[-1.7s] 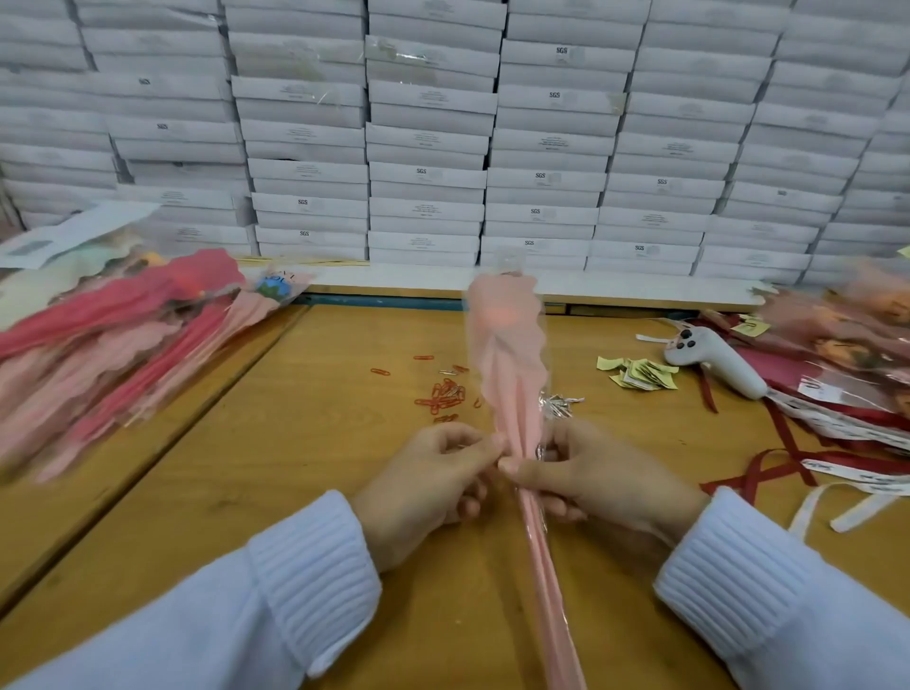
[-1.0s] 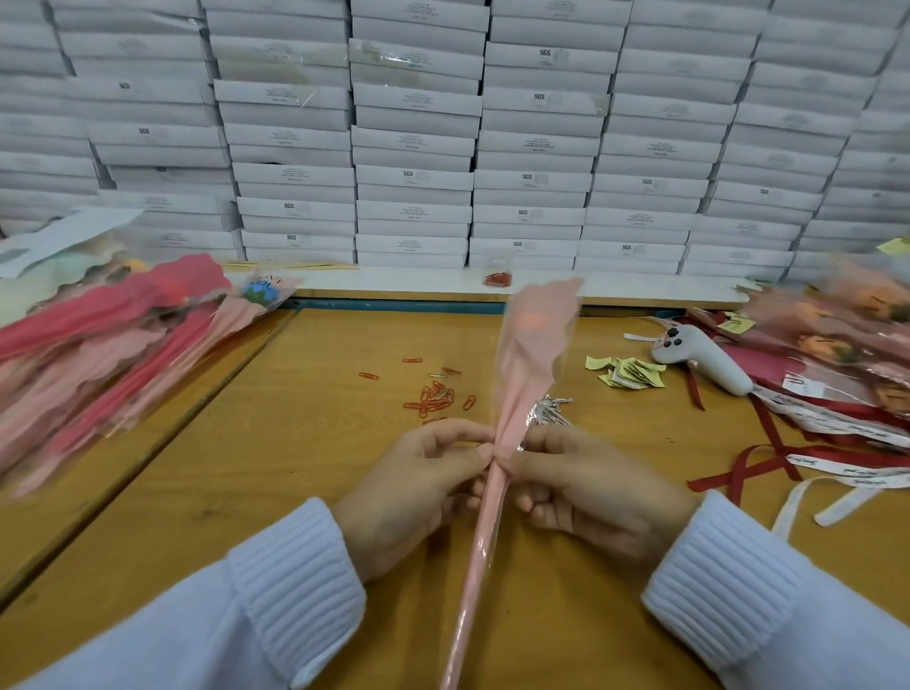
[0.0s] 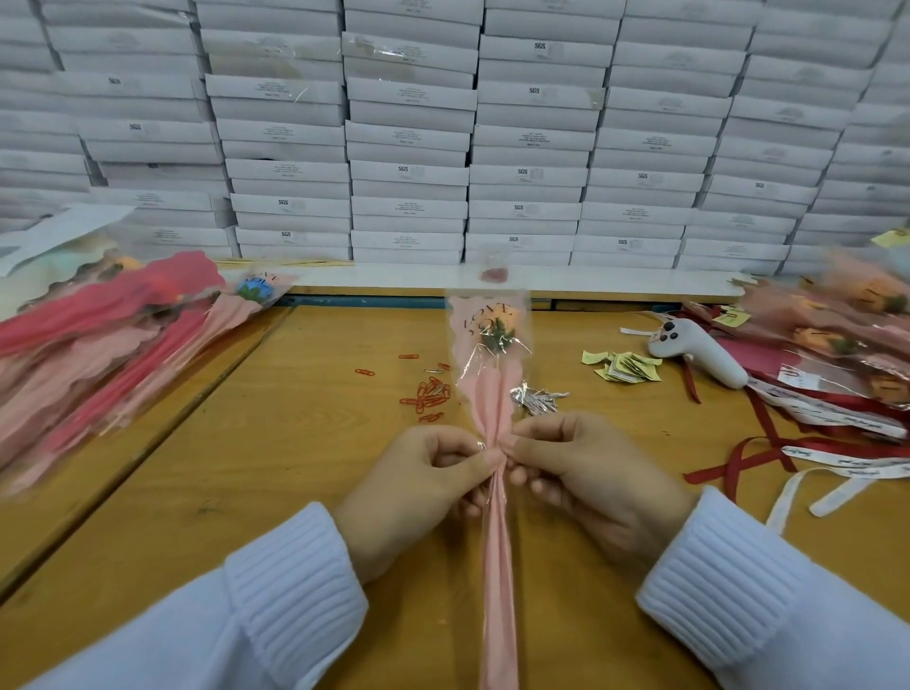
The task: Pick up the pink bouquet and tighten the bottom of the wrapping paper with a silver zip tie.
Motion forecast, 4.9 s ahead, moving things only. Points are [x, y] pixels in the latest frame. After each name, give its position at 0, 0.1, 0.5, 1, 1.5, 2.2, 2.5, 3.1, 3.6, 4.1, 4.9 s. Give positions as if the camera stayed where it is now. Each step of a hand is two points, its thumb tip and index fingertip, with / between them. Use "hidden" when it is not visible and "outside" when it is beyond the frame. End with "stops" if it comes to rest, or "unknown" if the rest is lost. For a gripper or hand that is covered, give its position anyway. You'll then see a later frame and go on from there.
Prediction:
pink wrapped flower bouquet: [495, 452] [493, 453] [492, 448] [495, 452] [497, 448] [493, 448] [493, 441] [497, 444] [478, 442] stops
left hand: [500, 455]/[508, 473] [497, 453]/[505, 471] [493, 435]/[501, 488] [494, 455]/[501, 489] [496, 453]/[516, 451] [492, 449]/[520, 443] [486, 438]/[488, 440] [509, 458]/[508, 457] [489, 451]/[496, 450] [491, 448]/[494, 451] [487, 445]/[489, 444]
right hand: [493, 445]/[496, 455] [494, 445]/[491, 453] [493, 448]/[471, 454] [487, 447]/[495, 459] [485, 451]/[481, 450] [477, 451]/[484, 469] [480, 435]/[497, 459] [490, 435]/[499, 453] [554, 388]/[564, 398] [559, 398]/[563, 409] [570, 385]/[565, 395]

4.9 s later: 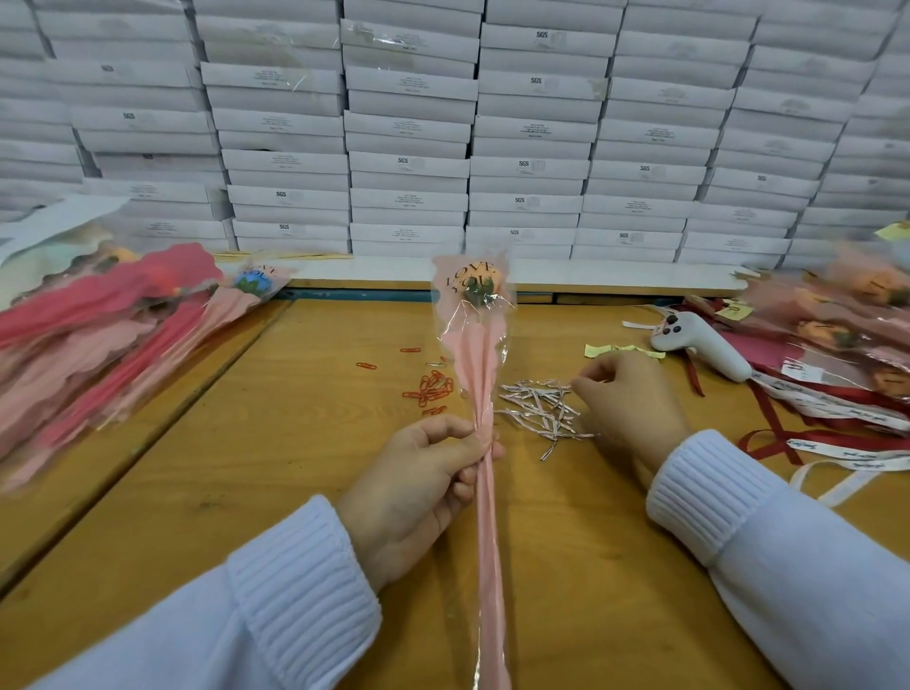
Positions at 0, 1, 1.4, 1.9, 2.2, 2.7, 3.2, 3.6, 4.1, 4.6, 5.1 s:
pink wrapped flower bouquet: [483, 434] [458, 418] [464, 415] [465, 416] [477, 424] [473, 417] [486, 427] [486, 432] [479, 421] stops
silver twist tie: hidden [502, 369] [472, 413] [474, 415] [477, 424] [477, 414] [489, 419] [490, 425] [484, 415] stops
left hand: [493, 437]/[495, 437] [465, 413]/[477, 416] [457, 390]/[485, 422] [455, 397]/[476, 416] [470, 415]/[483, 430] [463, 404]/[476, 421] [497, 412]/[498, 460] [487, 413]/[476, 415] [487, 413]/[487, 398] [489, 418]/[505, 407] [488, 414]/[503, 403]
right hand: [575, 378]/[570, 388] [528, 382]/[530, 389] [483, 414]/[487, 423] [487, 425]/[492, 434] [484, 425]/[481, 427] [488, 422]/[493, 430] [486, 435]/[453, 386] [484, 438]/[476, 442] [487, 424]/[484, 450] [485, 420]/[474, 442] [491, 417]/[485, 427]

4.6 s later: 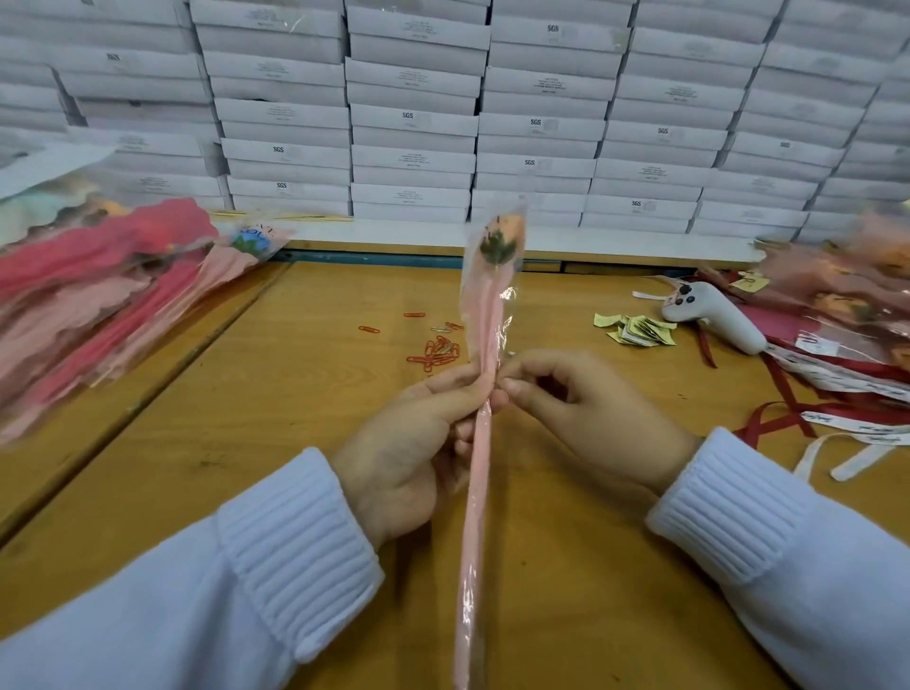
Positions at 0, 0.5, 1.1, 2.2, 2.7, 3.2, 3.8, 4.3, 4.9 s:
pink wrapped flower bouquet: [486, 381] [488, 379] [489, 384] [492, 378] [510, 399] [487, 377] [498, 376] stops
silver twist tie: [499, 377] [500, 375] [506, 379] [507, 371] [508, 373] [509, 376] [515, 373] [509, 377] [518, 380]
left hand: [500, 382]/[518, 370] [500, 377]/[519, 364] [502, 379]/[514, 361] [507, 377]/[526, 352] [526, 395]/[541, 370] [498, 368]/[511, 347] [505, 370]/[529, 345] [512, 372]/[532, 351] [507, 367]/[511, 357]
right hand: [496, 383]/[485, 406] [502, 381]/[497, 390] [509, 374]/[491, 373] [504, 384]/[492, 389] [520, 413]/[512, 419] [490, 401]/[488, 376] [493, 385]/[488, 375] [497, 386]/[497, 396] [533, 371]/[506, 367]

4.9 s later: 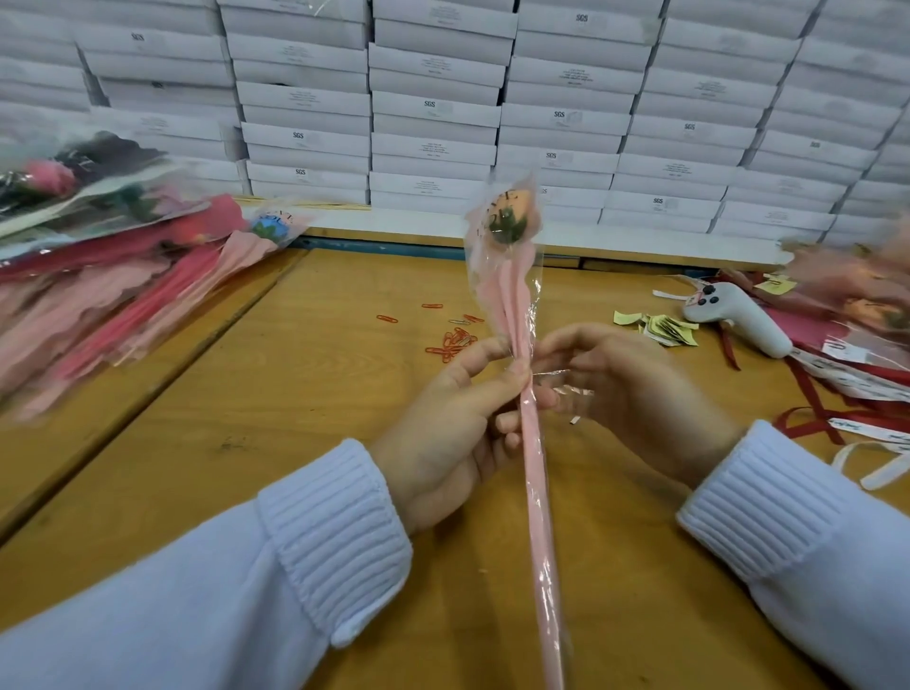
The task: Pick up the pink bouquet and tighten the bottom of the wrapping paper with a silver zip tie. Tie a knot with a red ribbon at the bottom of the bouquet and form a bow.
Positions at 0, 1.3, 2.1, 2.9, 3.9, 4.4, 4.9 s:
pink wrapped flower bouquet: [523, 376] [506, 369] [497, 377] [540, 424] [535, 438] stops
silver twist tie: [543, 374] [513, 373] [527, 373] hidden [534, 438] [533, 437] hidden
red ribbon: [791, 427] [791, 427] [791, 427] [791, 427] [763, 419] [741, 405] [558, 424]
red ribbon: [808, 390] [808, 390] [808, 390] [808, 390] [808, 390] [814, 396] [758, 385]
left hand: [534, 361]/[538, 350] [516, 355]/[534, 350] [507, 368]/[501, 356] [558, 435]/[534, 440] [545, 445]/[528, 431] [544, 442]/[528, 430] [552, 381]/[564, 342]
right hand: [559, 365]/[532, 360] [507, 388]/[486, 394] [528, 369]/[526, 396] [523, 401]/[537, 410] [811, 403]/[818, 404] [791, 350]/[795, 358] [527, 386]/[528, 392]

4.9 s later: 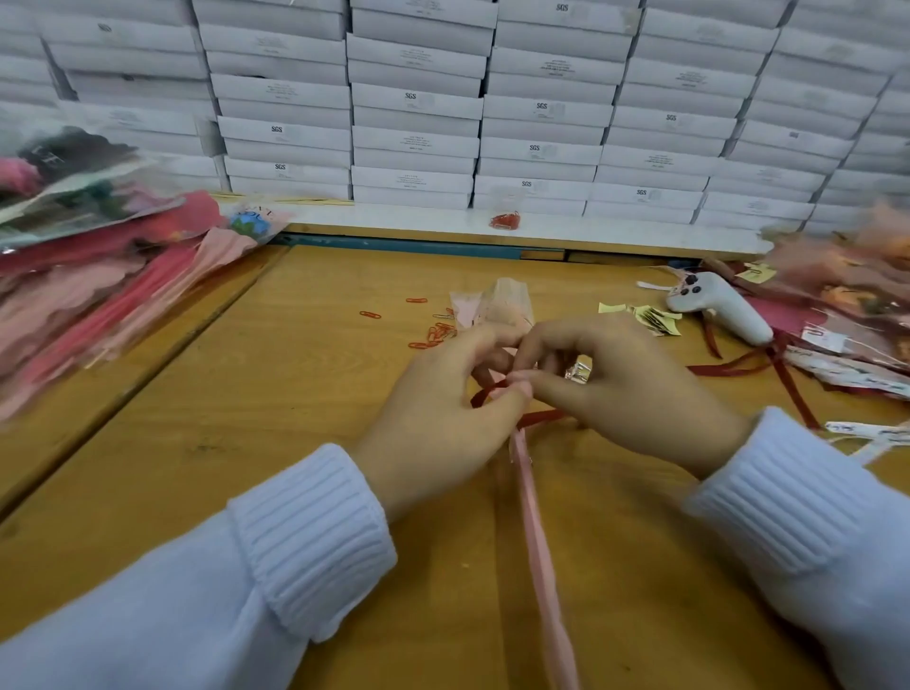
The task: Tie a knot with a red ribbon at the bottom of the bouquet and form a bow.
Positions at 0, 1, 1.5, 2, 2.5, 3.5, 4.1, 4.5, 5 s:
pink wrapped flower bouquet: [516, 434] [516, 434] [516, 434] [516, 434] [516, 434] [524, 406] [520, 387] [499, 368] [530, 388]
silver twist tie: hidden hidden hidden [513, 427] [513, 427] [521, 402] [515, 381] [521, 382] [529, 383]
red ribbon: [537, 415] [515, 428] [515, 424] [511, 407] [530, 438] [539, 413] [534, 414] [507, 377] [545, 432]
red ribbon: [725, 368] [595, 403] [685, 367] [744, 366] stops
left hand: [533, 373]/[545, 333] [451, 360]/[459, 350] [491, 413]/[485, 418] [503, 393]/[505, 397] [516, 424]/[524, 417] [519, 390]/[516, 406] [520, 380]/[521, 355] [478, 350]/[489, 339] [533, 383]/[540, 377]
right hand: [509, 378]/[510, 384] [595, 379]/[584, 373] [719, 341]/[734, 342] [516, 391]/[520, 415] [508, 411]/[523, 431] [521, 397]/[511, 409] [513, 384]/[502, 409] [547, 414]/[572, 426] [521, 393]/[517, 390]

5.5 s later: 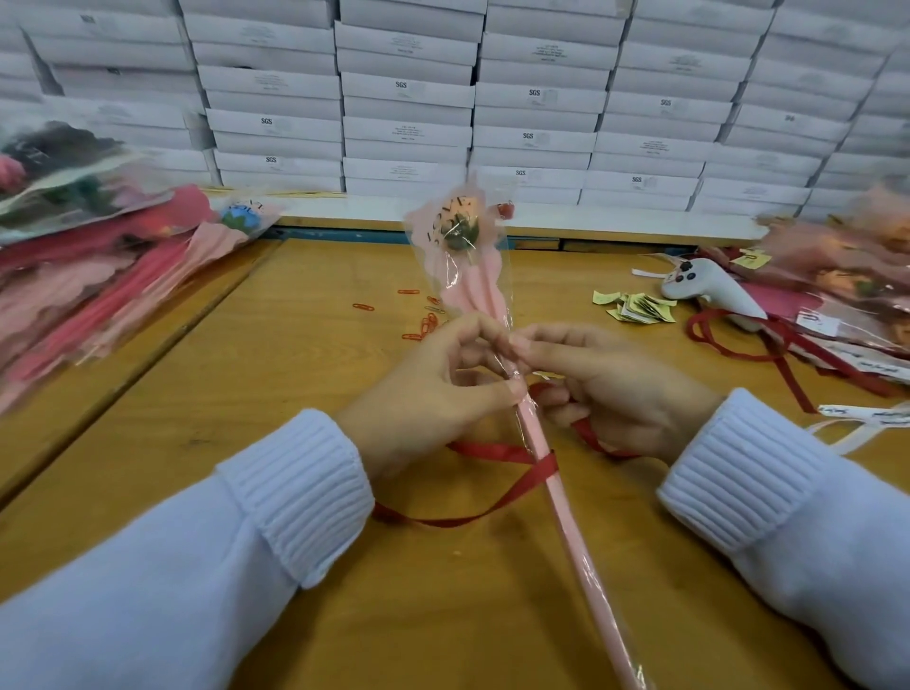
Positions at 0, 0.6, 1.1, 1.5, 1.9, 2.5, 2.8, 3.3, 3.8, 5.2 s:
pink wrapped flower bouquet: [515, 381] [538, 390] [522, 398] [521, 421] stops
silver twist tie: hidden hidden [521, 396] [521, 421] [518, 421] [511, 420] [508, 420] hidden hidden hidden
red ribbon: [546, 464] [488, 385] [489, 437] [504, 430] [512, 419] [522, 408] [521, 391] [485, 412] [484, 409] [479, 406]
left hand: [525, 386]/[522, 360] [382, 361]/[397, 331] [529, 404]/[529, 414] [508, 437]/[501, 440] [482, 389]/[495, 394] [493, 381]/[507, 395] [501, 387]/[519, 380] [502, 393]/[508, 398] [496, 375]/[487, 399] [499, 357]/[496, 350]
right hand: [509, 352]/[499, 360] [517, 387]/[526, 389] [508, 386]/[516, 394] [514, 407]/[509, 410] [540, 397]/[530, 394] [552, 353]/[539, 358] [516, 348]/[506, 357] [487, 376]/[502, 371] [533, 341]/[531, 342] [481, 382]/[475, 354]

